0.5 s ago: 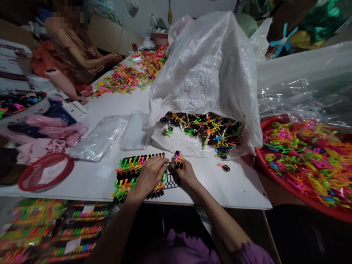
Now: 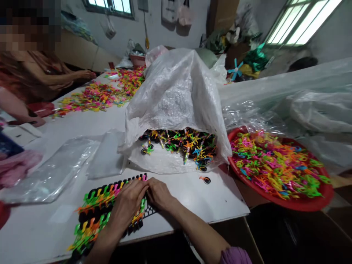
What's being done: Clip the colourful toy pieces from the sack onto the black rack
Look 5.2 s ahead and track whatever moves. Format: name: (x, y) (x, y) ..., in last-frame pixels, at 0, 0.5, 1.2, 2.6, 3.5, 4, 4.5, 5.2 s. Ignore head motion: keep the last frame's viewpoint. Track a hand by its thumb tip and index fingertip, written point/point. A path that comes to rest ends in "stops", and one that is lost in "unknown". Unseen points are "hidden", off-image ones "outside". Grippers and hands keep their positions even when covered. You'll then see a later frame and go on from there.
black plastic rack: (115, 213) (120, 212) (117, 212) (111, 214) (111, 221) (114, 218) (118, 221) (114, 220)
pink toy bicycle: (145, 180) (138, 187) (138, 187) (138, 187) (138, 187) (138, 187) (138, 187) hidden
orange toy bicycle: hidden (179, 154) (173, 181) (147, 200) (140, 216) (140, 216) (140, 216) hidden
orange toy bicycle: hidden hidden hidden hidden (181, 154) (170, 180) (160, 182) (145, 187)
left hand: (147, 188)/(149, 186) (145, 190)/(147, 190) (144, 194)/(145, 186) (143, 214)/(145, 205) (140, 229)/(147, 223) (109, 203)/(108, 200) (115, 202)/(114, 194) (150, 192)/(150, 193)
right hand: (147, 191)/(144, 189) (177, 164)/(175, 164) (178, 183)/(178, 182) (148, 207)/(147, 205) (184, 159)/(183, 160) (177, 185)/(178, 182) unknown

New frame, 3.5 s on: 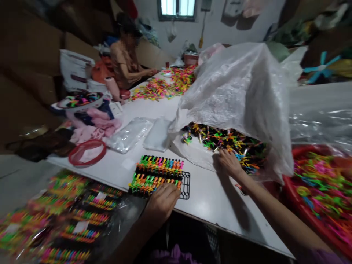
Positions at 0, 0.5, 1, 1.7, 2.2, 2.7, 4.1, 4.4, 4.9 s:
black plastic rack: (161, 178) (159, 179) (162, 182) (160, 179) (160, 179) (147, 185) (151, 182) stops
orange toy bicycle: (220, 151) (205, 170) (196, 169) (183, 166) hidden hidden (176, 165) stops
pink and yellow toy bicycle: hidden hidden hidden hidden hidden (205, 171) (192, 174) (194, 170) (194, 170)
left hand: (178, 196)/(183, 194) (158, 167)/(156, 165) (163, 167)/(163, 162) (188, 172)/(187, 174) (182, 173)/(182, 177) (175, 171)/(175, 174) (178, 169)/(178, 172) (181, 170)/(181, 167) (191, 178)/(186, 182)
right hand: (221, 157)/(219, 158) (210, 178)/(211, 177) unknown

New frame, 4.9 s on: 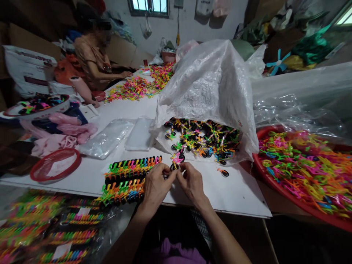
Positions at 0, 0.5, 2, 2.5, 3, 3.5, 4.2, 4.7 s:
pink and yellow toy bicycle: (177, 161) (176, 164) (180, 187) (175, 183) (172, 184) (173, 185) (181, 194) (183, 189)
left hand: (174, 169)/(169, 174) (175, 170)/(172, 177) (184, 181)/(179, 179) (179, 185)/(178, 183) (174, 187)/(173, 182) (177, 186)/(175, 182) (180, 196)/(180, 194) (187, 195)/(184, 186)
right hand: (179, 170)/(178, 167) (176, 174)/(174, 170) (182, 187)/(182, 180) (183, 185)/(180, 183) (177, 190)/(177, 183) (183, 188)/(180, 185) (187, 202)/(187, 192) (190, 200)/(186, 195)

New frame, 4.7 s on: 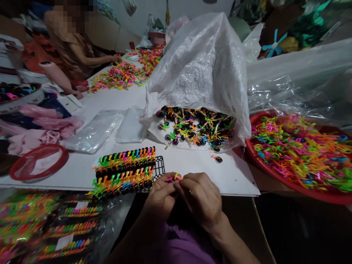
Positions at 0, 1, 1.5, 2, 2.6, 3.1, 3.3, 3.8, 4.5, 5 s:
pink and yellow toy bicycle: (174, 179) (140, 211) (105, 250) (113, 250) (153, 174) (150, 177) (150, 171) (152, 167) stops
left hand: (179, 184)/(176, 176) (175, 196)/(176, 189) (170, 221)/(178, 193) (174, 211)/(173, 198) (153, 181)/(156, 175) (159, 183)/(160, 174) (158, 181)/(162, 175) (156, 177)/(160, 175) (152, 181)/(157, 178) (151, 159)/(154, 155)
right hand: (182, 189)/(178, 184) (189, 194)/(191, 188) unknown

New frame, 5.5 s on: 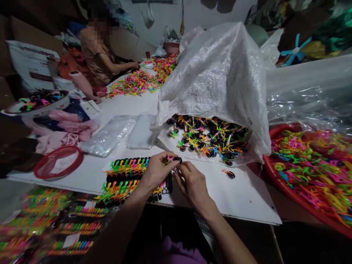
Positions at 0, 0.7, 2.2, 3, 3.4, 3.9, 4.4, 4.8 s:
black plastic rack: (137, 179) (136, 178) (134, 174) (134, 173) (134, 176) (135, 173) (141, 179) (143, 177)
green and pink toy bicycle: (173, 160) (174, 162) (162, 154) (162, 154) (162, 154) (162, 154) (162, 154) hidden
green and orange toy bicycle: hidden hidden (173, 170) (165, 174) (164, 176) (164, 176) hidden hidden
green toy bicycle: hidden hidden hidden (169, 131) (170, 128) (177, 149) (183, 158) (187, 163)
left hand: (178, 162)/(176, 156) (166, 168)/(170, 164) (158, 164)/(162, 159) (167, 183)/(170, 180) (163, 189)/(167, 189) (160, 186)/(167, 183) (170, 176)/(172, 170) (174, 169)/(177, 168)
right hand: (177, 172)/(174, 169) (169, 169)/(168, 169) (173, 175)/(171, 175) (165, 184)/(163, 184) (175, 130)/(170, 128) (180, 162)/(179, 163) (186, 161)/(187, 162) (178, 170)/(177, 169)

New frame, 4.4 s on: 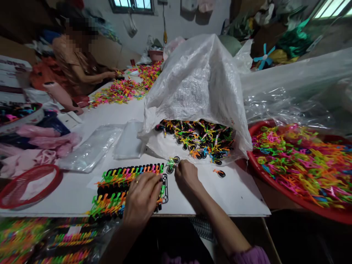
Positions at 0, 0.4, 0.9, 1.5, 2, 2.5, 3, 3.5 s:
green toy bicycle: (173, 164) (177, 168) (162, 166) (161, 164) (161, 164) (161, 164) (161, 164) (169, 178)
green toy bicycle: hidden hidden hidden (181, 134) (177, 172) (172, 177) (163, 187) (165, 195)
left hand: (161, 185)/(163, 178) (165, 176)/(168, 175) (164, 171)/(166, 172) (164, 171)/(166, 171) (164, 170)/(164, 171) (164, 188)/(165, 181) (164, 195)/(167, 190) (114, 213)/(110, 207)
right hand: (178, 166)/(179, 167) (170, 176)/(170, 176) (165, 175)/(163, 175) (181, 139)/(178, 138) (186, 168)/(184, 168) (166, 189)/(165, 187) (165, 192)/(164, 193) unknown

